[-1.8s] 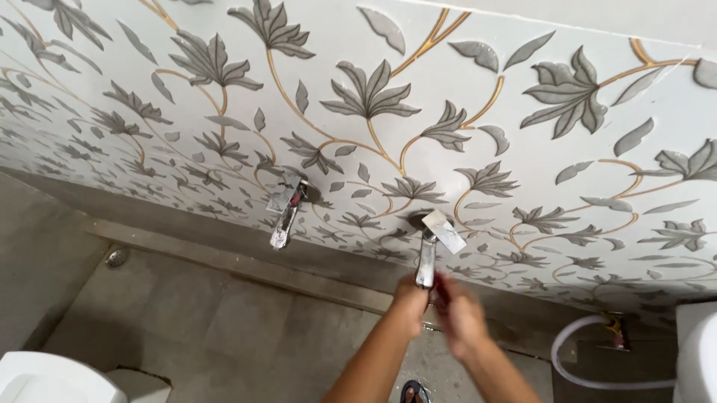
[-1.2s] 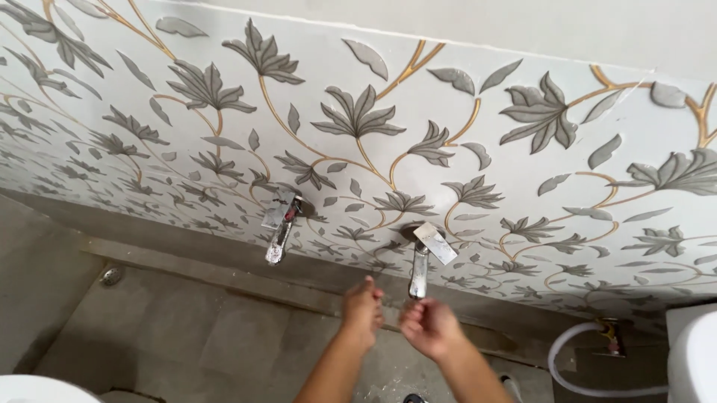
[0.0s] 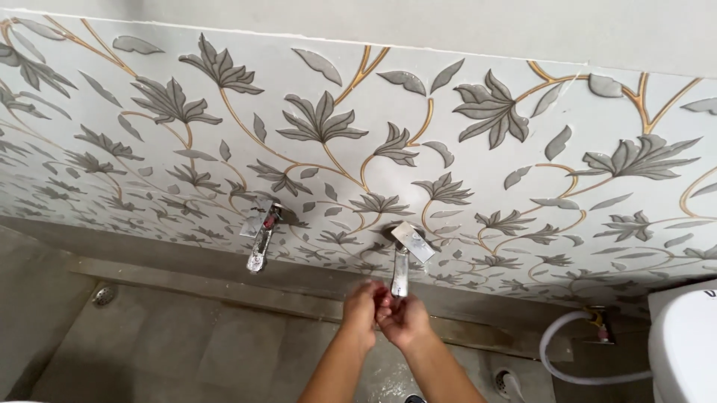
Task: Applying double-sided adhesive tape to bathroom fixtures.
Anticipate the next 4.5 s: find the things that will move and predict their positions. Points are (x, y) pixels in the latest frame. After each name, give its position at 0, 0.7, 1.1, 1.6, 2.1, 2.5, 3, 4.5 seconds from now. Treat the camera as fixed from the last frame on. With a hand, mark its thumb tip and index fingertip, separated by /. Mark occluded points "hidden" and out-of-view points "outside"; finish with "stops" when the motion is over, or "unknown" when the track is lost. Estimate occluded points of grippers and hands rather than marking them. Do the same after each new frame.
chrome tap lever handle: (412, 242) (412, 242) (412, 242) (412, 242) (412, 242) (401, 243) (405, 252) (428, 246)
left hand: (371, 279)/(382, 284) (374, 268)/(379, 243) (377, 289)/(381, 256) (363, 306)/(366, 306) (393, 299)/(398, 312) (407, 245)/(398, 263) (385, 243)/(393, 264) (396, 305)/(400, 311)
right hand: (398, 294)/(386, 290) (429, 285)/(407, 260) (402, 286)/(402, 254) (387, 307)/(375, 302) (446, 253)/(434, 263) (410, 269)/(413, 251) (415, 239)/(415, 254) (413, 306)/(407, 308)

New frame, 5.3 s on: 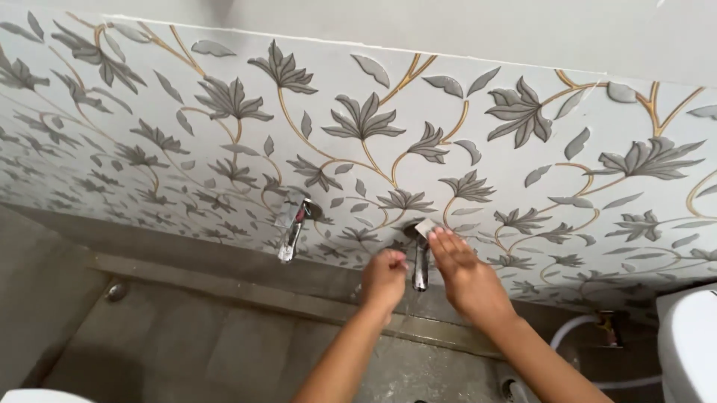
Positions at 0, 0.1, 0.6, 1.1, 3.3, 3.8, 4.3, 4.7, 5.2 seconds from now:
chrome tap lever handle: (428, 229) (429, 231) (439, 239) (439, 239) (420, 234) (415, 263) stops
left hand: (404, 263)/(405, 260) (428, 283)/(424, 277) (424, 256)/(418, 281) (414, 301)/(420, 306) (331, 381)/(332, 372) (332, 360)/(338, 364) unknown
right hand: (449, 265)/(434, 235) (449, 262)/(437, 234) (451, 283)/(445, 291) (464, 276)/(452, 279) (425, 262)/(407, 278) outside unknown

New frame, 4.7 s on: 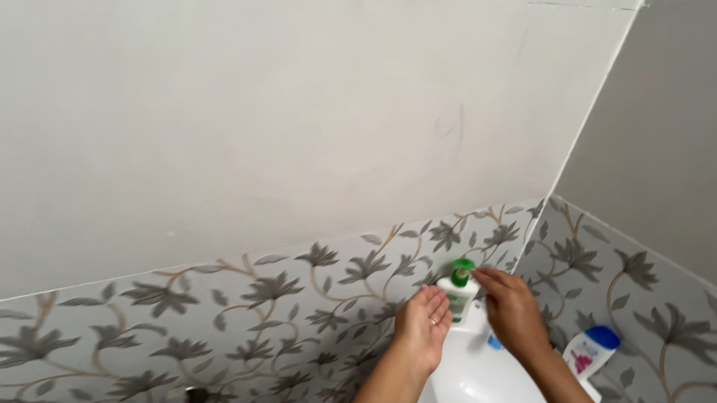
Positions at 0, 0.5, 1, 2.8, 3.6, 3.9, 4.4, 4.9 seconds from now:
left hand: (426, 288)/(441, 290) (425, 264)/(432, 262) (429, 255)/(437, 249) outside outside outside outside outside
right hand: (488, 293)/(475, 273) (474, 268)/(457, 253) (481, 259)/(460, 246) outside outside outside outside outside

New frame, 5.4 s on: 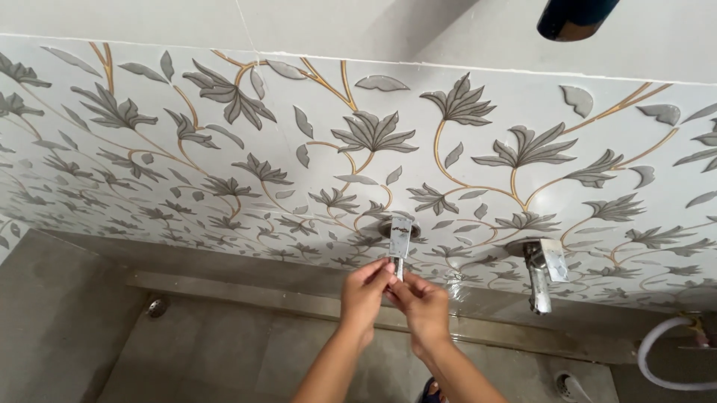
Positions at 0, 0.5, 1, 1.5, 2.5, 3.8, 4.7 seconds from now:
left hand: (389, 267)/(392, 260) (391, 259)/(401, 247) (389, 260)/(403, 240) (385, 251)/(393, 237) (392, 249)/(388, 229) (386, 238)/(385, 222) (374, 247)/(371, 247)
right hand: (393, 281)/(389, 273) (407, 276)/(405, 249) (396, 271)/(387, 245) (412, 284)/(398, 234) (401, 229)/(407, 225) (402, 222)/(400, 221) (387, 253)/(384, 253)

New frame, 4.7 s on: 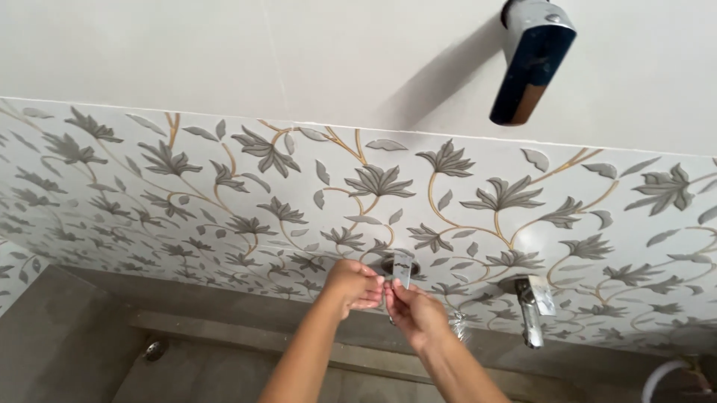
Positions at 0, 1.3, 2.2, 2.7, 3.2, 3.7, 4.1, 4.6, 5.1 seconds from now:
chrome tap lever handle: (401, 269) (411, 270) (418, 271) stops
left hand: (382, 281)/(379, 281) (390, 271)/(385, 282) (395, 301)/(401, 296) (397, 295)/(400, 296) (401, 301)/(401, 295) (409, 309)/(405, 299) (418, 324)/(411, 312) (392, 304)/(402, 303) (391, 309)/(402, 311)
right hand: (395, 286)/(392, 286) (418, 281)/(411, 289) (401, 301)/(401, 305) (405, 297)/(403, 305) (409, 315)/(407, 307) (402, 321)/(400, 310) (402, 331)/(406, 311) (417, 312)/(411, 313) (400, 331)/(400, 302)

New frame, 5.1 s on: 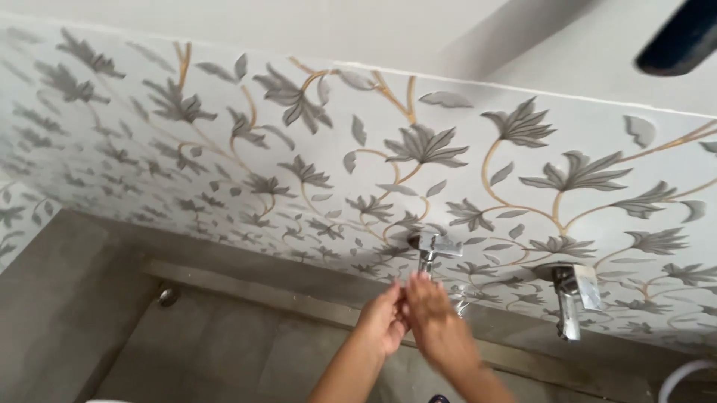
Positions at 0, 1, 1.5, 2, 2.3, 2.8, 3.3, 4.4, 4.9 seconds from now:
left hand: (399, 284)/(410, 287) (410, 285)/(413, 281) (410, 291)/(411, 281) (416, 301)/(414, 283) (420, 294)/(416, 284) (421, 299)/(425, 285) (418, 294)/(419, 280) (428, 249)/(421, 249) (423, 244)/(420, 247)
right hand: (409, 309)/(411, 279) (419, 292)/(423, 286) (421, 297)/(423, 290) (427, 277)/(427, 273) (427, 283)/(426, 277) (429, 284)/(427, 285) (429, 293)/(425, 285) (449, 279)/(440, 252) (435, 272)/(436, 251)

